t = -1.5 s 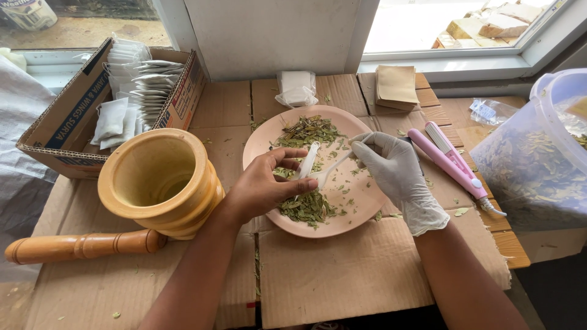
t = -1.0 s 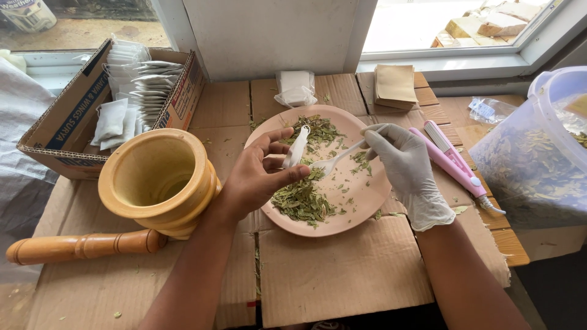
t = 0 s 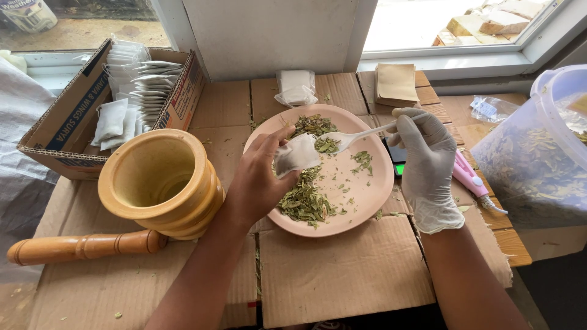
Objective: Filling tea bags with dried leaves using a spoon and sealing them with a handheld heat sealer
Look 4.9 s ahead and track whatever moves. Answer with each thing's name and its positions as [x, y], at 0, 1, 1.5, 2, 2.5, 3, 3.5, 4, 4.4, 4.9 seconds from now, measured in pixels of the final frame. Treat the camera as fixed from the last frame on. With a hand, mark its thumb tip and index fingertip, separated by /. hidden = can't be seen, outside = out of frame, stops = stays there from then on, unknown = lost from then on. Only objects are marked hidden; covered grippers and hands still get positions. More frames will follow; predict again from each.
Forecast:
white plastic spoon: [364, 134] [348, 144] [341, 147] [330, 151] [336, 149] [339, 150] [357, 144] [338, 171] [357, 150] [340, 156]
white tea bag: [297, 155] [300, 161] [301, 162] [298, 158] [299, 157] [300, 156] [298, 157] [283, 145] [287, 147] [299, 152]
left hand: [296, 171]/[294, 127] [303, 180]/[303, 135] [305, 179]/[304, 138] [302, 174]/[301, 136] [298, 174]/[298, 136] [301, 171]/[298, 136] [297, 170]/[294, 136] [297, 155]/[278, 123] [302, 160]/[288, 136] [313, 164]/[300, 142]
right hand: [400, 119]/[398, 109] [366, 134]/[364, 122] [350, 145]/[352, 132] [339, 151]/[339, 144] [343, 150]/[346, 141] [351, 151]/[352, 140] [379, 140]/[378, 128] [349, 157]/[345, 148] [376, 135]/[371, 126] [357, 139]/[354, 134]

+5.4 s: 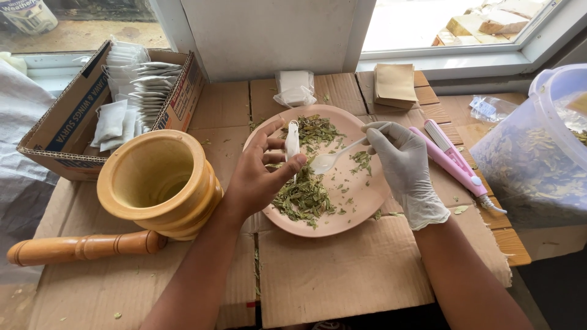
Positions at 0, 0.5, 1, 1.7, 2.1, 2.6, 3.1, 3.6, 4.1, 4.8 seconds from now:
white plastic spoon: [347, 149] [344, 152] [346, 147] [364, 134] [362, 133] [354, 135] [346, 139] [347, 139] [338, 150] [352, 137]
white tea bag: [293, 142] [297, 151] [290, 142] [289, 150] [293, 156] [298, 157] [299, 159] [300, 163] [306, 166] [305, 155]
left hand: [302, 160]/[280, 124] [305, 164]/[284, 128] [299, 156]/[277, 120] [300, 168]/[287, 127] [295, 172]/[293, 131] [296, 175]/[297, 132] [308, 174]/[300, 128] [290, 148]/[295, 144] [299, 149]/[304, 147] [296, 148]/[295, 148]
right hand: [369, 131]/[363, 127] [362, 137]/[357, 133] [367, 130]/[361, 127] [392, 121]/[386, 117] [386, 124]/[381, 116] [378, 128]/[375, 116] [366, 133]/[363, 122] [368, 132]/[363, 121] [346, 143]/[345, 132] [375, 134]/[371, 126]

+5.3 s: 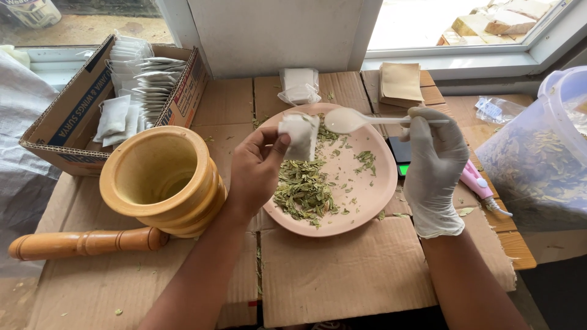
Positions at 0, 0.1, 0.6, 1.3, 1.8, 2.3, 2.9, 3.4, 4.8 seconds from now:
white plastic spoon: [381, 120] [363, 132] [335, 167] stops
white tea bag: [299, 137] [298, 135] [308, 146] [319, 161] [312, 152] [321, 151] [328, 157] [330, 158] [304, 151]
left hand: [286, 136]/[289, 131] [286, 133]/[286, 128] [307, 148]/[299, 134] [324, 164]/[320, 154] [310, 151]/[304, 139] [307, 151]/[303, 139] [317, 160]/[310, 142] [319, 158]/[312, 139] [307, 158]/[302, 141]
right hand: [415, 118]/[415, 109] [389, 126]/[389, 116] [347, 153]/[360, 124] [340, 149]/[343, 139] [328, 161]/[329, 142] [328, 158]/[327, 148] [331, 162]/[340, 123] [322, 158]/[333, 124] [352, 157]/[345, 131]

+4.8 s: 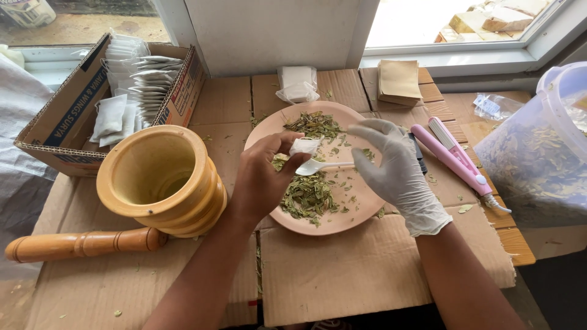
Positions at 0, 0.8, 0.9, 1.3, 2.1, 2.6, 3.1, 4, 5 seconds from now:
white plastic spoon: [336, 164] [354, 124] [347, 131] [342, 141] [336, 146] [327, 156] [334, 152] [360, 141] [334, 160]
white tea bag: [304, 148] [291, 145] [291, 145] [284, 143] [291, 153] [303, 163] [295, 161] [285, 152] [285, 157]
left hand: [306, 155]/[301, 138] [287, 153]/[288, 129] [285, 153]/[287, 129] [281, 152]/[282, 126] [313, 170]/[300, 124] [317, 173]/[317, 138] [305, 175]/[308, 134] [306, 161]/[292, 120] [305, 165]/[295, 123]
right hand: [351, 154]/[344, 128] [365, 130]/[369, 122] [359, 136]/[362, 129] [359, 141]/[359, 134] [350, 146]/[350, 139] [336, 156]/[336, 151] [343, 151]/[344, 146] [364, 142]/[372, 120] [344, 153]/[346, 146]

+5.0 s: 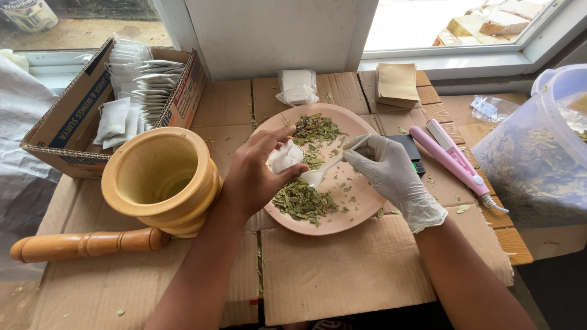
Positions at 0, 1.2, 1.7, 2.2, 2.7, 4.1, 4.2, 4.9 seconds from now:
white plastic spoon: [333, 161] [353, 140] [347, 145] [347, 146] [331, 169] [340, 182] [339, 172] [323, 173]
white tea bag: [285, 158] [292, 160] [297, 161] [294, 165] [289, 142] stops
left hand: [304, 166]/[295, 125] [309, 174]/[301, 128] [317, 174]/[304, 125] [281, 150]/[278, 116] [268, 138]/[253, 109] stops
right hand: [343, 154]/[345, 147] [372, 133]/[374, 122] [353, 147]/[359, 133] [354, 147]/[357, 136] [333, 166]/[335, 152] [347, 173]/[344, 162] [348, 165]/[345, 154] [333, 167]/[328, 158]

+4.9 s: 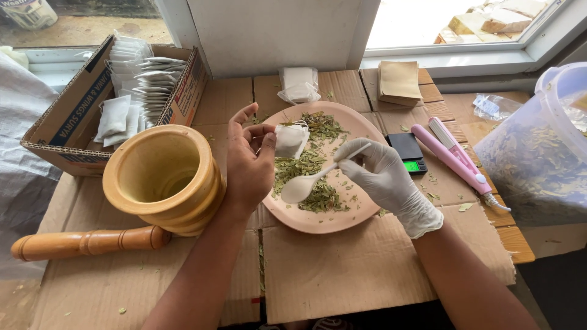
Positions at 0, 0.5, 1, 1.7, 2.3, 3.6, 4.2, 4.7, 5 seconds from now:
white plastic spoon: [325, 171] [339, 166] [346, 165] [353, 134] [350, 143] [321, 179] stops
white tea bag: [291, 140] [291, 141] [291, 141] [298, 150] [297, 153] [310, 155] [315, 153] [313, 153] [309, 151]
left hand: [270, 136]/[252, 107] [270, 137]/[251, 108] [270, 137]/[251, 107] [280, 142]/[267, 107] [281, 141]/[270, 108] [293, 144]/[287, 118] [299, 150]/[293, 119] [322, 168]/[313, 125] [313, 162]/[304, 120]
right hand: [335, 165]/[330, 156] [348, 159]/[345, 148] [356, 157]/[351, 148] [367, 143]/[367, 134] [363, 148]/[363, 138] [339, 148]/[340, 140] [323, 159]/[330, 156] [320, 161]/[324, 157] [323, 158]/[325, 149]

